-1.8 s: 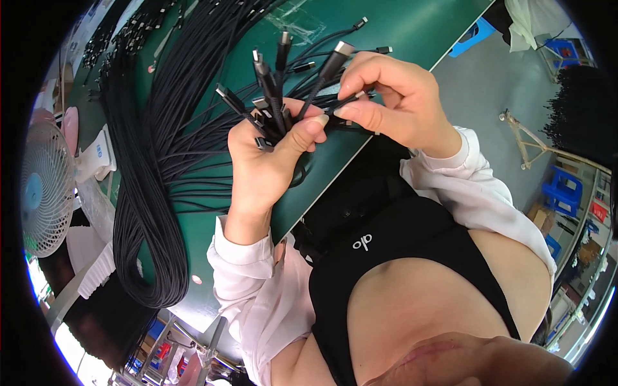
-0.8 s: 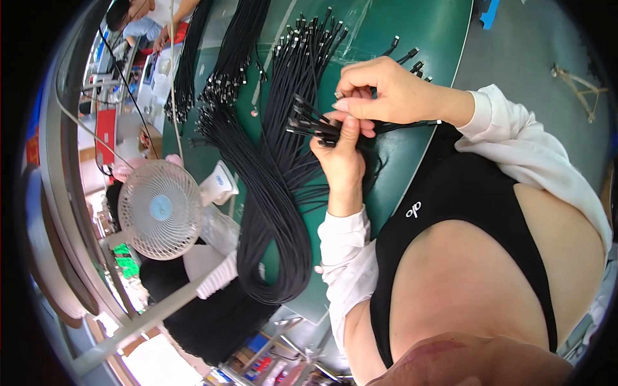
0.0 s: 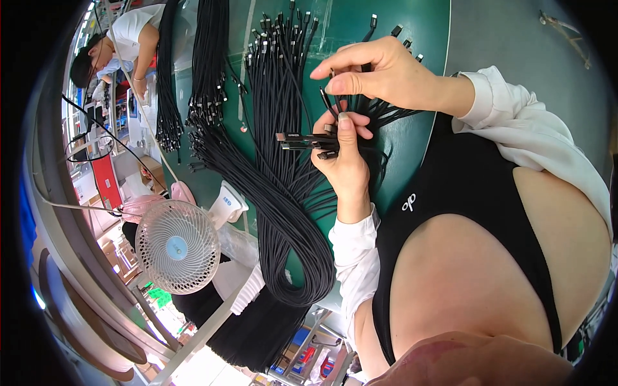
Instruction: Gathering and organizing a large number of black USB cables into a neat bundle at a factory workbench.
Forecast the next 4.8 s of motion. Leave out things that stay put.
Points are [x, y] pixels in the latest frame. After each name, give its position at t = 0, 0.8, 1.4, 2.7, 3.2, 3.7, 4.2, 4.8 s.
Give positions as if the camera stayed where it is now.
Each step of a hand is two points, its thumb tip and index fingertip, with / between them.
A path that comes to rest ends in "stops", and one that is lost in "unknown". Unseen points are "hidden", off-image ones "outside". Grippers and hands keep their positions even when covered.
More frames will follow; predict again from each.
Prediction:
bunch of black USB cables: [340, 130] [344, 129] [352, 127] [355, 111] [360, 110] [362, 117] [364, 118] [367, 117]
left hand: [346, 117]/[343, 106] [346, 116]/[349, 114] [365, 119]/[338, 99] [351, 117]/[356, 110] [340, 115]/[349, 111] [346, 114]/[351, 113] [361, 114]/[358, 108] [354, 111]/[364, 111]
right hand: [331, 91]/[321, 83] [335, 105]/[332, 100] [345, 77]/[338, 80] [338, 94]/[338, 95] [353, 73]/[343, 77] [336, 108]/[339, 108] [336, 108]/[340, 106] [337, 104]/[333, 94]

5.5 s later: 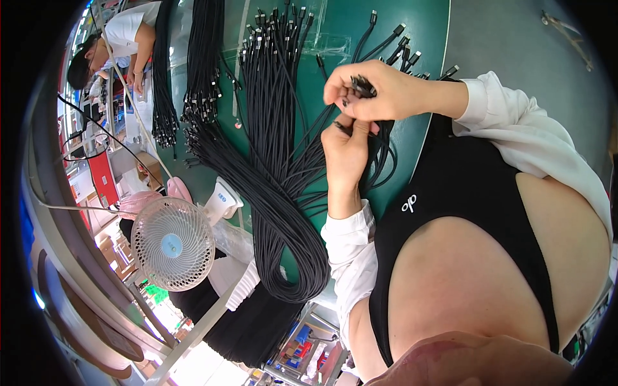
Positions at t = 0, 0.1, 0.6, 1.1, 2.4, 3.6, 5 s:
bunch of black USB cables: [367, 114] [369, 122] [379, 102] [360, 129] stops
bunch of black USB cables: hidden hidden hidden hidden [266, 100] [269, 54] [209, 146]
left hand: [363, 111]/[372, 123] [366, 114]/[370, 120] [375, 109]/[378, 111] [262, 148]/[250, 150] [266, 111]/[243, 105] [285, 74]/[272, 77] [241, 134]/[231, 124]
right hand: [346, 112]/[335, 104] [347, 136]/[340, 126] [353, 90]/[365, 90] [426, 17]/[412, 16] [374, 84]/[358, 75] [336, 114]/[333, 101] [234, 136]/[227, 129]

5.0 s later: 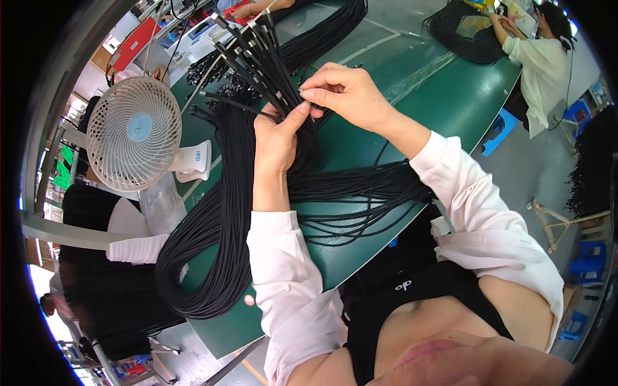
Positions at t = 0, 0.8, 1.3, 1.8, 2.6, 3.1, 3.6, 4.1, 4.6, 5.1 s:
bunch of black USB cables: [278, 89] [299, 93] [300, 93] [297, 94] [289, 94] [344, 103] [346, 96] [351, 89] [332, 90] [335, 93]
left hand: [309, 105]/[307, 94] [317, 100]/[320, 106] [323, 104]/[322, 97] [323, 110]/[319, 101] [314, 98]/[313, 88] [363, 120]/[357, 121] [362, 120]/[355, 117] [366, 112]/[356, 114] [351, 108]/[344, 99] [355, 104]/[355, 103]
right hand: [307, 100]/[303, 93] [327, 94]/[324, 92] [329, 104]/[326, 93] [331, 95]/[333, 90] [393, 118]/[376, 140] [372, 76]/[364, 79] [404, 40]/[359, 8] [393, 20]/outside [377, 46]/[343, 26] [373, 83]/[362, 79]

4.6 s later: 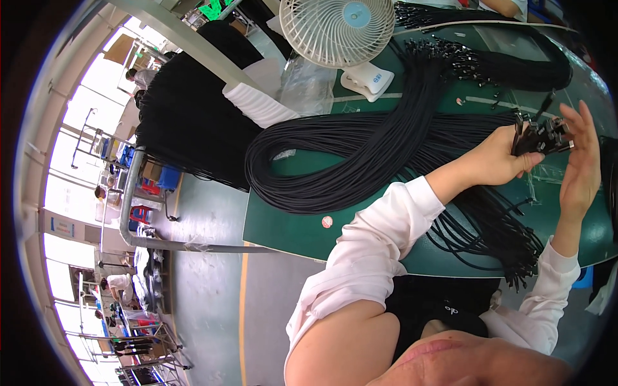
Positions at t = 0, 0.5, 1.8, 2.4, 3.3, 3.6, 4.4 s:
bunch of black USB cables: [536, 137] [532, 138] [524, 133] [533, 155] [530, 145] [524, 141] [513, 137]
left hand: [538, 162]/[537, 151] [543, 163]/[542, 162] [538, 155]/[542, 145] [540, 172]/[539, 174] [540, 171]/[538, 166] [533, 164]/[530, 162] [527, 154]/[526, 157]
right hand: [587, 147]/[573, 104] [559, 159]/[553, 148] [572, 162]/[559, 146] [550, 165]/[547, 157] [542, 157]/[540, 154] [552, 154]/[546, 151] [540, 154]/[534, 152]

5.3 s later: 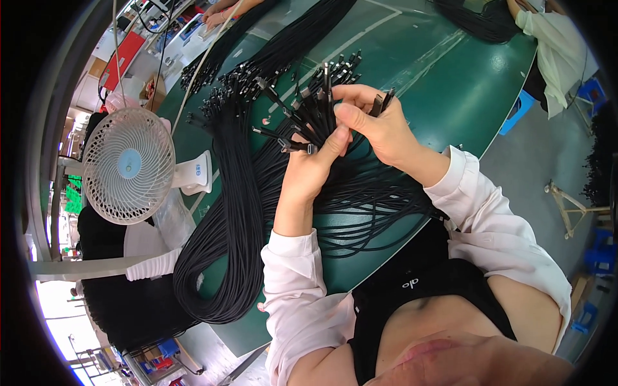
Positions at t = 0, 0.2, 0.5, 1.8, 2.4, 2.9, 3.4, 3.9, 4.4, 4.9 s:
bunch of black USB cables: [317, 121] [310, 119] [313, 119] [322, 113] [302, 112] [322, 136] [313, 129] [313, 132] [309, 136] [322, 131]
left hand: [345, 123]/[346, 126] [338, 121]/[342, 124] [349, 124]/[349, 127] [348, 119]/[346, 131] [325, 106]/[331, 103] [349, 127]/[355, 131] [339, 123]/[341, 120] [337, 130]/[338, 130] [341, 135]/[343, 125] [343, 131]/[347, 137]
right hand: [342, 109]/[332, 101] [347, 102]/[342, 107] [358, 89]/[348, 84] [366, 98]/[360, 96] [373, 73]/[353, 81] [355, 107]/[350, 105] [360, 88]/[350, 106] [341, 105]/[342, 113] [352, 106]/[344, 112] [350, 115]/[350, 118]

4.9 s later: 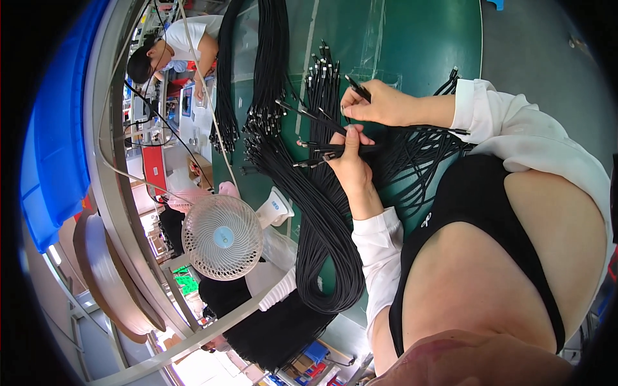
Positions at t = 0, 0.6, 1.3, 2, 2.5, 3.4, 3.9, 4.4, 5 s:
bunch of black USB cables: [335, 138] [338, 139] [333, 141] [302, 144] [331, 149] [319, 151] [322, 152] [328, 152] [335, 150]
left hand: [350, 127]/[357, 127] [358, 127]/[361, 125] [345, 129]/[345, 126] [338, 125]/[338, 116] [345, 125]/[346, 114] [327, 134]/[335, 131] [333, 133]/[340, 135] [346, 130]/[353, 124] [347, 127]/[341, 115]
right hand: [345, 114]/[348, 114] [344, 117]/[334, 114] [353, 116]/[354, 117] [361, 143]/[328, 122] [330, 112]/[315, 109] [318, 134]/[318, 126] [332, 130]/[326, 130] [305, 124]/[297, 115] [333, 119]/[325, 122]

